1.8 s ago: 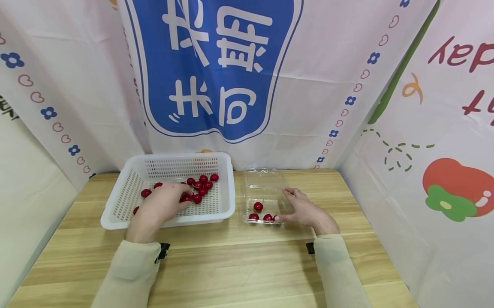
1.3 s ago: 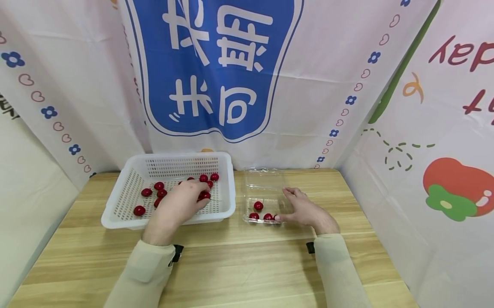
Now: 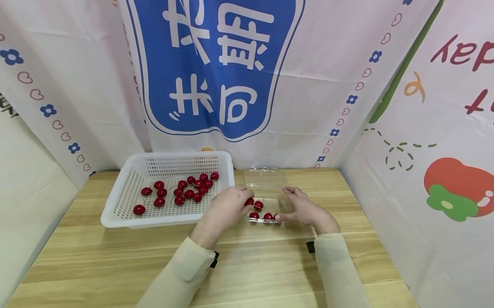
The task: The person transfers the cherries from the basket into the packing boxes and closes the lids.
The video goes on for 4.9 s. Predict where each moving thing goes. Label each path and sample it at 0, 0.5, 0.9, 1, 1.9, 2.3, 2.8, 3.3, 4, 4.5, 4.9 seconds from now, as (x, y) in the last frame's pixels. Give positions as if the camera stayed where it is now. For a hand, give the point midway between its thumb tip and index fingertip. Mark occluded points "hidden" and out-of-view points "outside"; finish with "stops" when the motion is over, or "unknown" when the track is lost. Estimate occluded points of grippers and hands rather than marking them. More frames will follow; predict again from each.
red cherry: (159, 202) (159, 202) (159, 202) (159, 202) (159, 202) hidden hidden hidden (160, 202) (163, 200) (170, 197)
left hand: (246, 203) (251, 205) (247, 204) (247, 201) (207, 188) (186, 192) (169, 193) (158, 199) (157, 208) (161, 205) (171, 200)

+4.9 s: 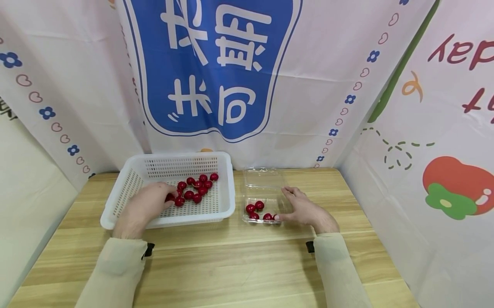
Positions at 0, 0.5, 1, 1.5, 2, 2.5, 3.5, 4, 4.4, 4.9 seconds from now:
red cherry: (170, 198) (188, 194) (208, 194) (227, 196) hidden hidden (261, 216) stops
left hand: (170, 201) (187, 195) (206, 194) (225, 196) (243, 204) (255, 211) (250, 205) (226, 195) (198, 191) (168, 194)

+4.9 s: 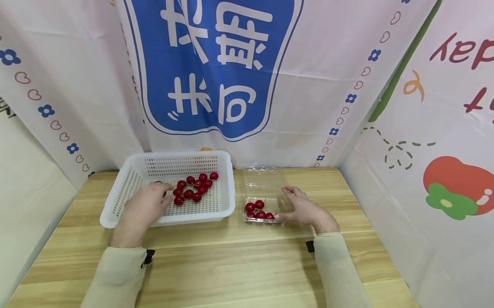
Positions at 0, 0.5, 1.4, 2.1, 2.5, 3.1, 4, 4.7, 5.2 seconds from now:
red cherry: hidden hidden (153, 209) (163, 200) (175, 195) (195, 194) (226, 194) (247, 193) (252, 193)
left hand: (167, 193) (142, 200) (147, 213) (159, 202) (173, 198) (193, 197) (221, 193) (242, 194) (246, 193)

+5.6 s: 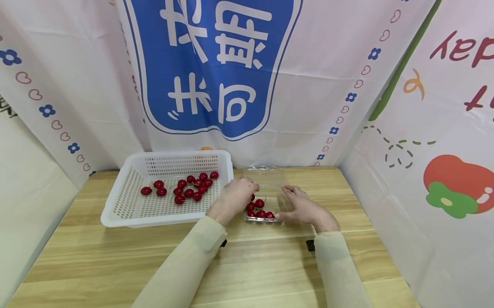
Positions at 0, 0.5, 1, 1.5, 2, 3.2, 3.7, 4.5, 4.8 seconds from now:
red cherry: (198, 196) (198, 196) (197, 195) (197, 195) (197, 195) (199, 196) (206, 192) (224, 189) (237, 188)
left hand: (246, 192) (247, 193) (226, 188) (204, 189) (197, 194) (198, 199) (205, 192) (222, 189) (234, 188)

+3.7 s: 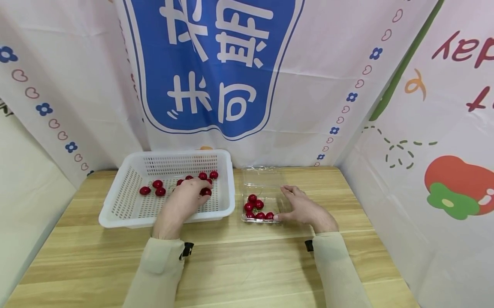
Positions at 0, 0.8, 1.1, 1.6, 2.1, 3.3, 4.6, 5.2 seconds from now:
red cherry: (205, 192) (224, 189) (237, 189) hidden hidden (248, 207) stops
left hand: (205, 192) (221, 189) (234, 189) (252, 203) (257, 210) (218, 188) (180, 197) (174, 202)

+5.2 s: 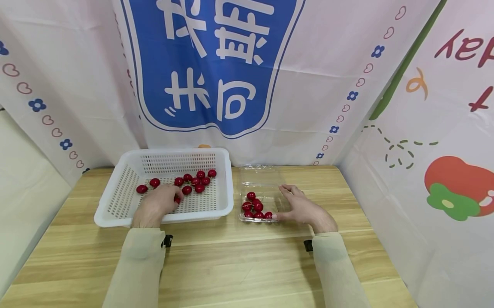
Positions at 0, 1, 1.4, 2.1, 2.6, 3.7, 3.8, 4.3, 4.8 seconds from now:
red cherry: (177, 199) (205, 192) (218, 190) (240, 195) (254, 198) (256, 203) stops
left hand: (171, 202) (201, 192) (212, 189) (235, 190) (243, 195) (235, 184) (231, 182) (204, 179) (186, 184)

